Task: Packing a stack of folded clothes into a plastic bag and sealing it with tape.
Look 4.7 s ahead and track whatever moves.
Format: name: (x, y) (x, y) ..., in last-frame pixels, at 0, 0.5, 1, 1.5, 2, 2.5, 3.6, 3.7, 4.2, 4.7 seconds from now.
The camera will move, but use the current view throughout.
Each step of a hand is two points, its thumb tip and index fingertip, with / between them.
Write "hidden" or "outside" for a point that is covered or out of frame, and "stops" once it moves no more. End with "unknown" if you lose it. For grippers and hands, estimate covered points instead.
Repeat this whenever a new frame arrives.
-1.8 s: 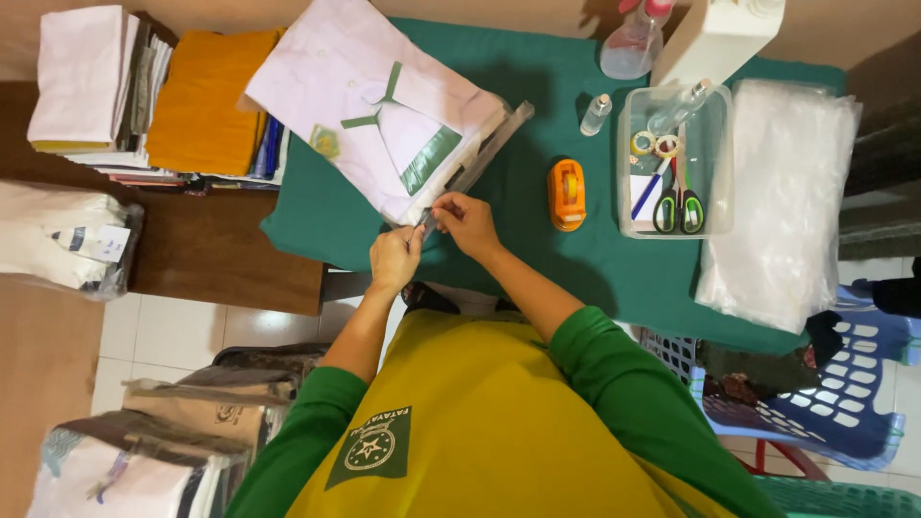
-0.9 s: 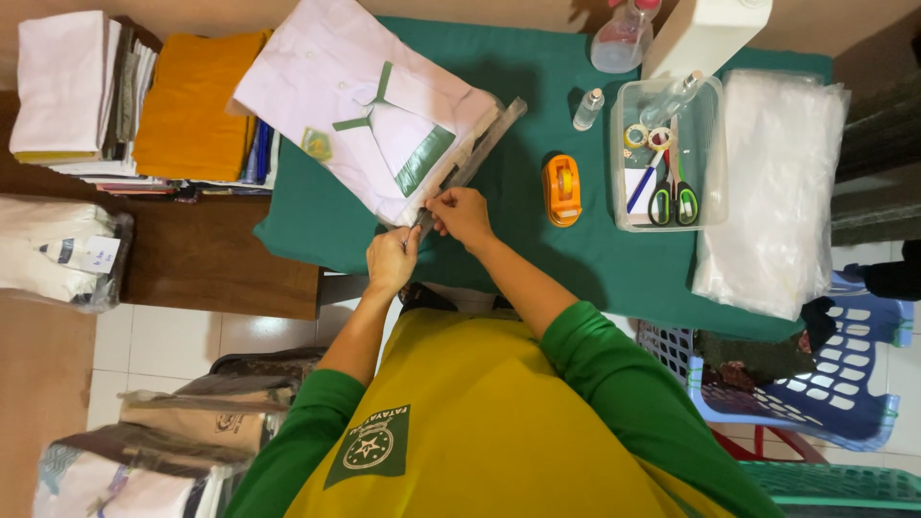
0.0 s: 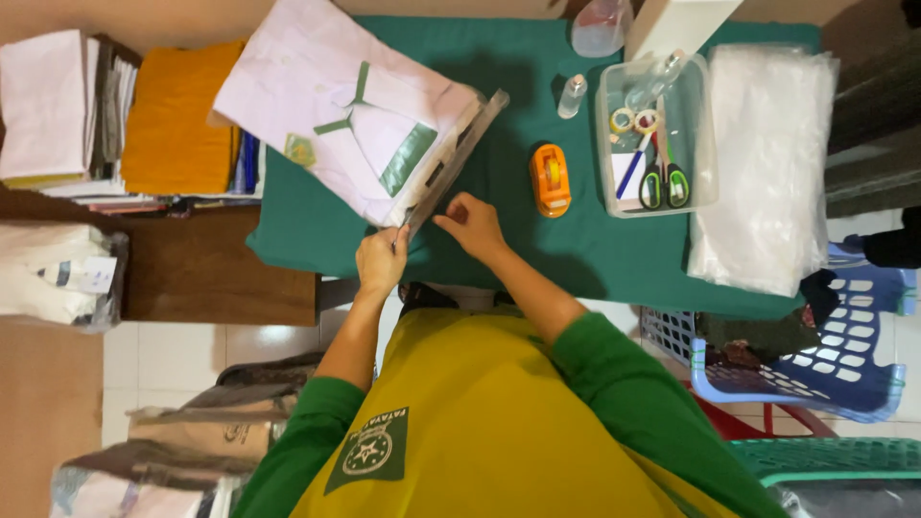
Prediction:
metal ruler: (453, 161) (458, 162) (459, 162) (458, 161) (449, 170) (441, 182) stops
left hand: (408, 230)/(400, 247) (408, 229)/(401, 246) (408, 230)/(401, 246) (406, 230)/(400, 248) (397, 236)/(390, 251) (385, 239)/(376, 255) stops
right hand: (438, 222)/(454, 219) (556, 193)/(564, 193) (563, 199)/(565, 204) (559, 216)/(557, 218) (533, 227)/(533, 229) (470, 160)/(469, 148) (468, 150)/(475, 144) (467, 149)/(474, 144) (466, 147)/(470, 140) (459, 141)/(471, 137)

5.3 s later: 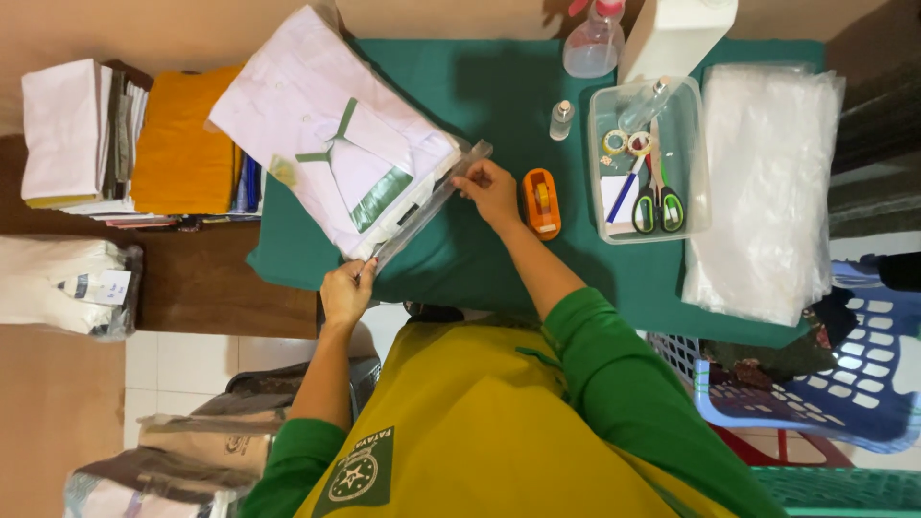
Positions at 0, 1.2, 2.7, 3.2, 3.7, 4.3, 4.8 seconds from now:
stack of folded shirts in a clear plastic bag: (337, 138) (342, 150) (346, 158) (338, 160) (316, 167) (293, 168) (295, 176)
metal ruler: (429, 204) (431, 219) (428, 249) (461, 232) (510, 132) (449, 119) (449, 119)
left hand: (374, 264)/(365, 279) (366, 280)/(362, 282) (323, 299)/(319, 291) (325, 290)/(319, 293) (287, 301)/(284, 299) (320, 279)/(274, 231) (322, 280)/(278, 227)
right hand: (454, 181)/(466, 182) (498, 160)/(495, 155) (518, 222)/(513, 210) (565, 211)/(552, 206) (611, 180)/(607, 174) (407, 194)/(412, 155) (358, 273)/(317, 203)

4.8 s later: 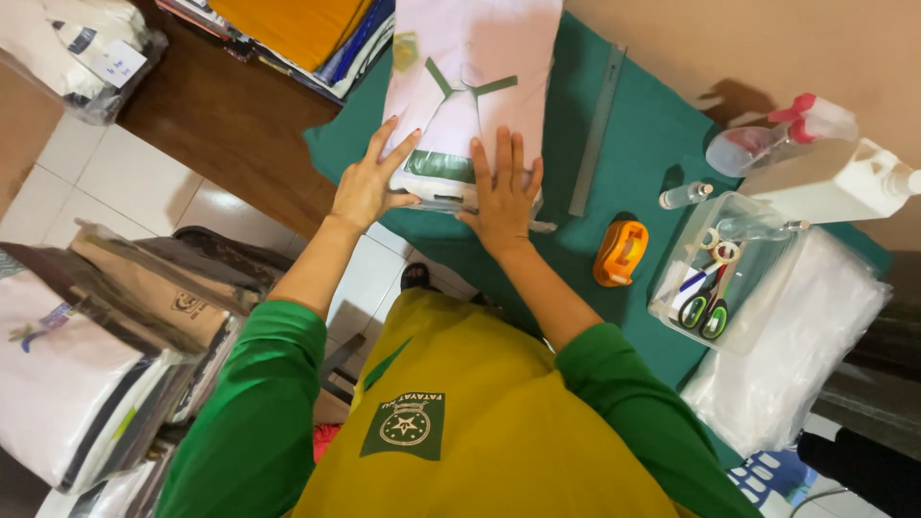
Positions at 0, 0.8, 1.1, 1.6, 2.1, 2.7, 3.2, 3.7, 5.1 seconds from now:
left hand: (416, 205)/(419, 134) (503, 223)/(552, 161) (502, 222)/(554, 167) (502, 226)/(550, 169) (500, 222)/(547, 168) (504, 224)/(552, 170) (534, 235)/(532, 232) (541, 233)/(530, 231) (522, 224)/(547, 202)
right hand: (456, 220)/(480, 139) (529, 219)/(541, 208) (559, 238)/(567, 230) (549, 248)/(551, 242) (525, 222)/(529, 221) (544, 215)/(546, 215) (551, 215)/(554, 211) (557, 229)/(547, 221) (531, 239)/(554, 211)

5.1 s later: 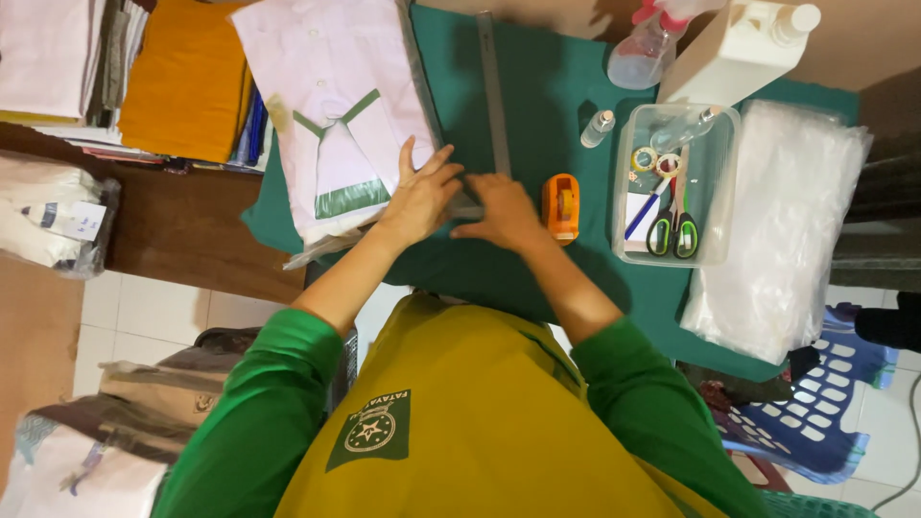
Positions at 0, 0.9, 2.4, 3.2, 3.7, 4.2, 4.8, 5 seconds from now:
stack of folded shirts in a clear plastic bag: (343, 118) (329, 117) (383, 112) (399, 117) (395, 105) (402, 102) stops
left hand: (443, 218)/(456, 188) (341, 156)/(276, 136) (471, 237)/(463, 238) (453, 258)/(478, 238) (458, 232)/(478, 229) (467, 244)/(468, 238) (475, 250)/(474, 243) (472, 252)/(474, 243)
right hand: (454, 228)/(466, 194) (405, 172)/(408, 109) (474, 253)/(482, 257) (475, 260)/(483, 253) (453, 276)/(484, 261) (468, 252)/(480, 242) (471, 251)/(475, 245) (476, 252)/(477, 245)

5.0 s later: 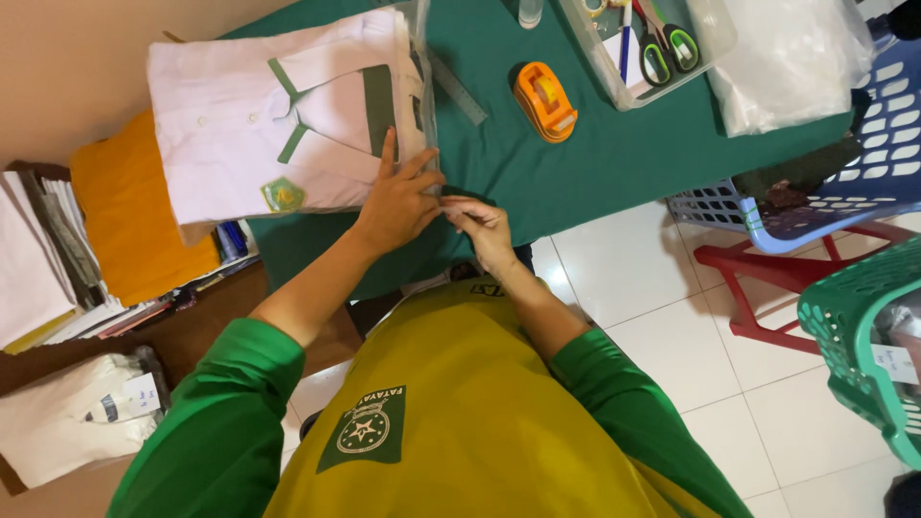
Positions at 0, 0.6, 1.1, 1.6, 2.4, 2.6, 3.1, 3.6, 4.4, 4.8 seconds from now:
stack of folded shirts in a clear plastic bag: (291, 118) (290, 123) (292, 127) (286, 132) (290, 138) (293, 135) (295, 137) (301, 132) (307, 122) (309, 127)
left hand: (438, 216)/(434, 206) (436, 211)/(430, 210) (438, 214)/(440, 218) (439, 215)/(437, 220) (436, 218)/(440, 219) (439, 216)/(435, 219) (432, 219)/(423, 215) (432, 213)/(425, 207) (432, 204)/(420, 202) (426, 201)/(419, 201)
right hand: (451, 214)/(448, 207) (448, 197)/(458, 194) (446, 196)/(448, 192) (457, 219)/(452, 201) (439, 228)/(446, 223) (435, 225)/(444, 219) (436, 221)/(442, 214) (441, 216)/(442, 211) (435, 210)/(436, 204) (435, 210)/(441, 208)

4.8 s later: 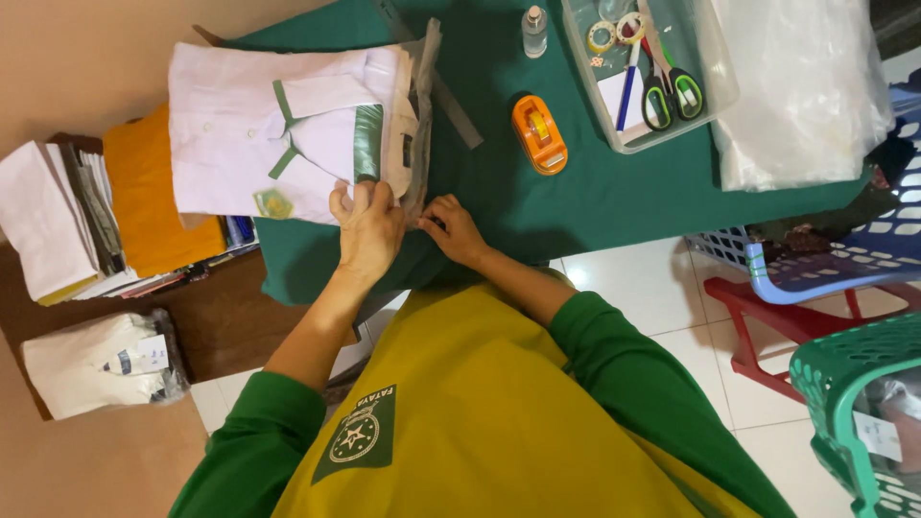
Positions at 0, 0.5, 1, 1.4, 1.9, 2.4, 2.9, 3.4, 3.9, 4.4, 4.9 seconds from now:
stack of folded shirts in a clear plastic bag: (296, 134) (302, 132) (302, 132) (288, 141) (285, 159) (281, 160) (280, 162) (285, 162) (292, 159) stops
left hand: (404, 219)/(397, 219) (404, 221)/(395, 218) (398, 218)/(390, 196) (392, 222)/(383, 204) (390, 217)/(379, 207) stops
right hand: (419, 223)/(425, 221) (418, 220)/(428, 219) (430, 222)/(441, 221) (541, 176)/(552, 151) (557, 157)/(559, 157) (557, 178)/(556, 181) (560, 180)/(558, 183) (433, 233)/(430, 231) (403, 226)/(398, 215) (399, 223)/(394, 208) (402, 218)/(402, 200)

